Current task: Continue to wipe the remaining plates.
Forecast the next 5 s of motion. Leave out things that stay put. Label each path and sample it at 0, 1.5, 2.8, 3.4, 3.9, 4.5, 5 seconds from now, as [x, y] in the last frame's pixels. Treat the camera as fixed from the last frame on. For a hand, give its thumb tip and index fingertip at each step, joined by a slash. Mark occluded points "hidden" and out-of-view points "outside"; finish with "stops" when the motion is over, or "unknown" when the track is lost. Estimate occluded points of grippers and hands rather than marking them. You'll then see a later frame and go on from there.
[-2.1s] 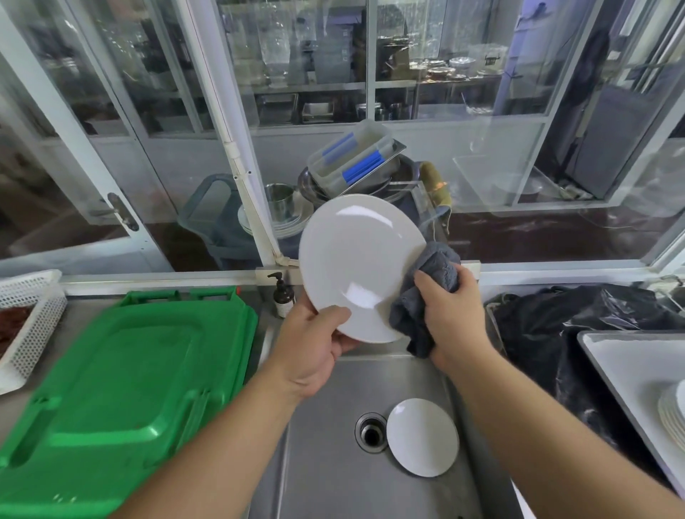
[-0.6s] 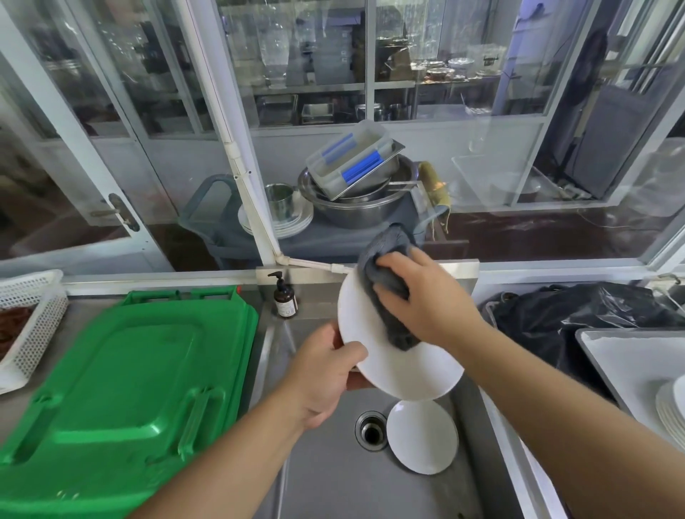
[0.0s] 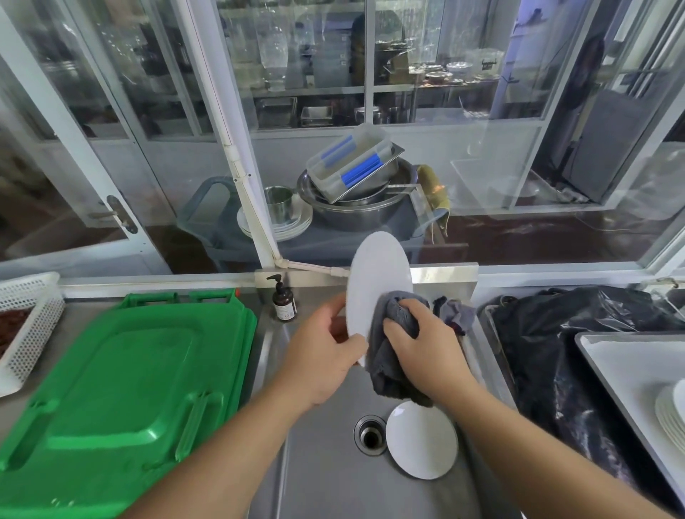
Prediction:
white round plate: [379, 294] [406, 310] [395, 346] [388, 320] [405, 347] [394, 319] [406, 329]
dark grey cloth: [394, 345] [443, 356] [354, 294] [445, 304] [444, 294] [456, 326] [458, 284]
left hand: [356, 342]/[362, 298] [348, 318]/[363, 323] [372, 351]/[389, 334] [372, 341]/[382, 319] [378, 315]/[385, 314] [381, 320]/[383, 308] [364, 290]/[377, 288]
right hand: [389, 319]/[391, 305] [448, 302]/[409, 302] [357, 331]/[348, 310] [436, 256]/[430, 262] [420, 257]/[423, 253] [447, 288]/[440, 290] [435, 249]/[438, 241]

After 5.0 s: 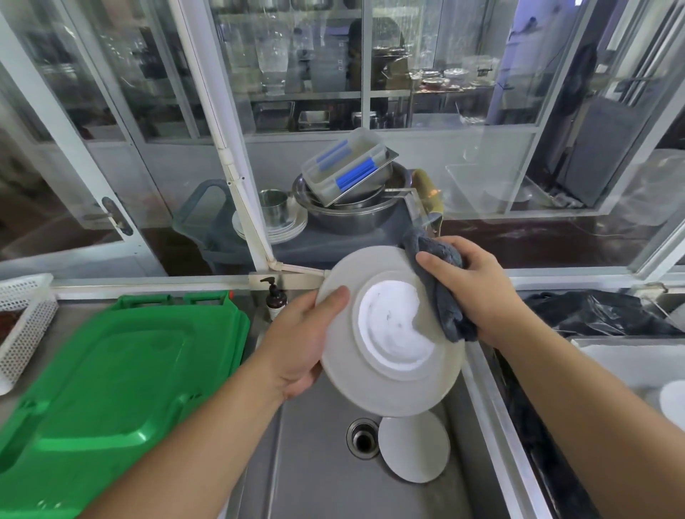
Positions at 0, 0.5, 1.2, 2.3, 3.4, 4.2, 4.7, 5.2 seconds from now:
white round plate: [391, 331] [381, 312] [374, 290] [363, 297] [406, 358] [368, 275] [392, 296] [408, 306]
dark grey cloth: [442, 287] [434, 342] [440, 307] [420, 316] [381, 276] [384, 349] [443, 334] [461, 367]
left hand: [348, 292]/[362, 290] [364, 311]/[370, 303] [333, 276]/[348, 274] [333, 281]/[344, 276] [362, 317]/[385, 308] [361, 304]/[378, 314] [376, 347]/[395, 304] [382, 337]/[386, 290]
right hand: [420, 252]/[423, 244] [437, 304]/[430, 305] [440, 264]/[439, 271] [403, 319]/[412, 319] [376, 278]/[376, 261] [395, 317]/[374, 325] [463, 249]/[398, 282] [475, 289]/[424, 288]

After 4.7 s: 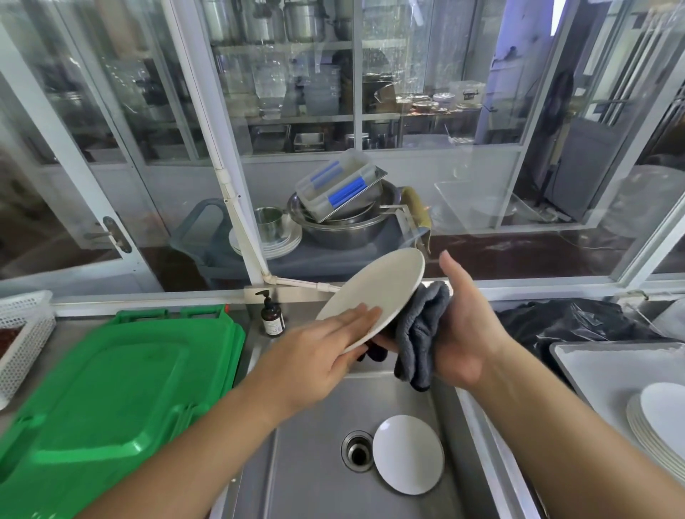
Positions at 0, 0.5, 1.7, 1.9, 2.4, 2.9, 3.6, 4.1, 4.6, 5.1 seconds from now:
white round plate: [372, 297] [388, 307] [439, 376] [462, 403] outside outside outside outside outside outside
dark grey cloth: [420, 332] [436, 361] [531, 414] [566, 459] outside hidden hidden outside outside outside
left hand: [358, 344]/[375, 305] [362, 333]/[367, 292] [366, 354]/[380, 351] [393, 365]/[406, 368] [554, 493]/[577, 510] outside outside outside outside [663, 426]/[661, 419]
right hand: [435, 254]/[379, 286] [446, 289]/[402, 291] [511, 377]/[497, 362] [542, 421]/[538, 409] outside unknown

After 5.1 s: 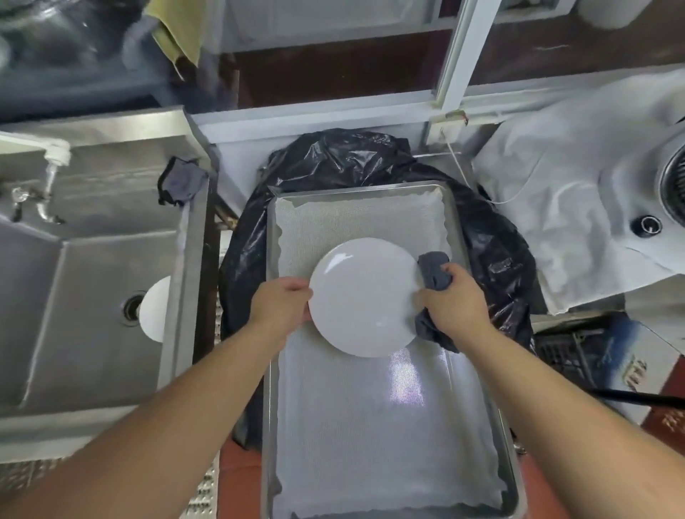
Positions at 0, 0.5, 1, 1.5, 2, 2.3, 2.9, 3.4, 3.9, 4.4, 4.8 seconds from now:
dark grey cloth: [435, 291] [429, 275] [426, 277] [452, 281] [437, 288] [376, 314] outside outside outside outside outside
left hand: [309, 294]/[314, 285] [307, 283]/[317, 290] [305, 289]/[307, 303] [305, 287]/[308, 302] [303, 322]/[294, 298] [252, 379]/[247, 351] outside outside outside outside outside
right hand: [424, 295]/[431, 286] [425, 286]/[430, 277] [421, 295]/[423, 278] [443, 299]/[452, 276] [433, 312]/[436, 289] [382, 340]/[383, 325] outside/[51, 499] outside outside outside outside/[14, 348]

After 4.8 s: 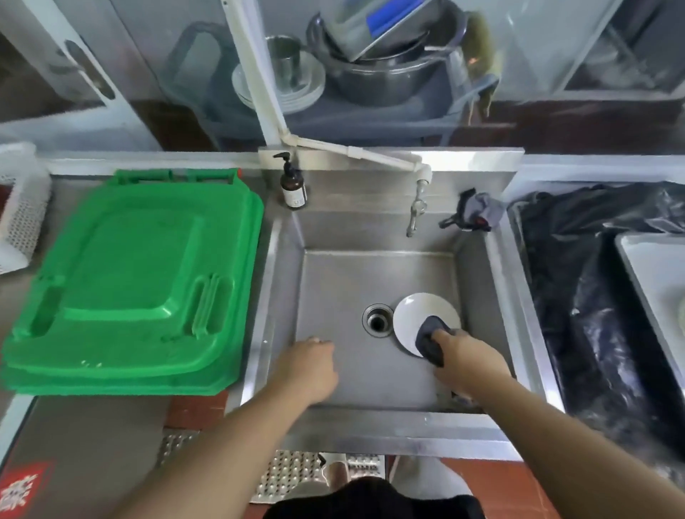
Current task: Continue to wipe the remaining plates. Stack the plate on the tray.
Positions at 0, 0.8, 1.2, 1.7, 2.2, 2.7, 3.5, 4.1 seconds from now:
dark grey cloth: [430, 340] [469, 358] [462, 360] [464, 358] [464, 360] [459, 361] [465, 292] [510, 190]
white round plate: [424, 322] [424, 322] [429, 320] [427, 322] [417, 325] [395, 324] [400, 272] [481, 214]
left hand: [330, 363]/[329, 348] [393, 349]/[388, 343] [401, 335]/[404, 337] [397, 340]/[399, 335] [393, 343]/[393, 333] [377, 340]/[380, 322] [375, 295]/[372, 267] [446, 258]/[455, 202]
right hand: [448, 365]/[438, 342] [463, 355]/[469, 346] [457, 357]/[463, 354] [459, 355]/[463, 352] [458, 357]/[463, 354] [452, 356]/[459, 354] [454, 272]/[461, 255] [497, 202]/[497, 176]

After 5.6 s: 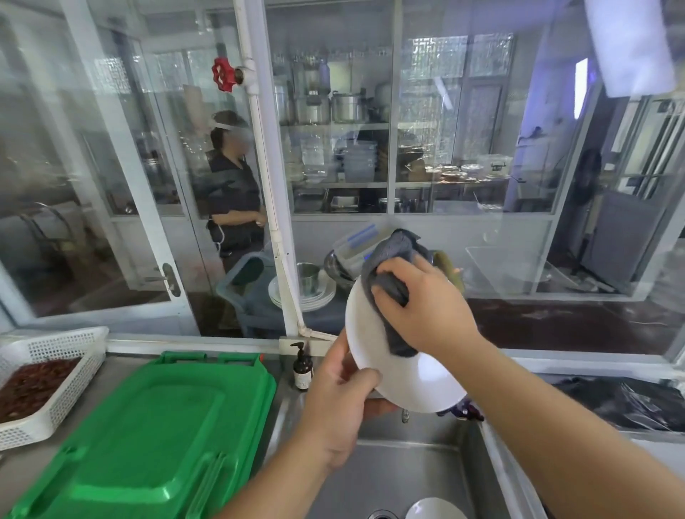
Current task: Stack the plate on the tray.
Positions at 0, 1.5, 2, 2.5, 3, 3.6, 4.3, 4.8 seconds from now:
dark grey cloth: [392, 284] [475, 307] [468, 342] [477, 280] [448, 341] [470, 274] [471, 320] [472, 288]
white round plate: [405, 345] [408, 310] [412, 310] [420, 327] [398, 313] [412, 325] [410, 311] [408, 311]
left hand: [379, 377]/[379, 326] [374, 304]/[380, 305] [396, 336]/[397, 323] [373, 320]/[385, 310] [388, 343]/[384, 317] [360, 336]/[374, 317] [395, 328]/[389, 313] [371, 335]/[377, 303]
right hand: [380, 286]/[378, 273] [465, 276]/[486, 266] [469, 307]/[489, 298] [459, 268]/[477, 243] [449, 316]/[470, 311] [451, 266]/[470, 240] [464, 296]/[485, 285] [457, 271]/[480, 252]

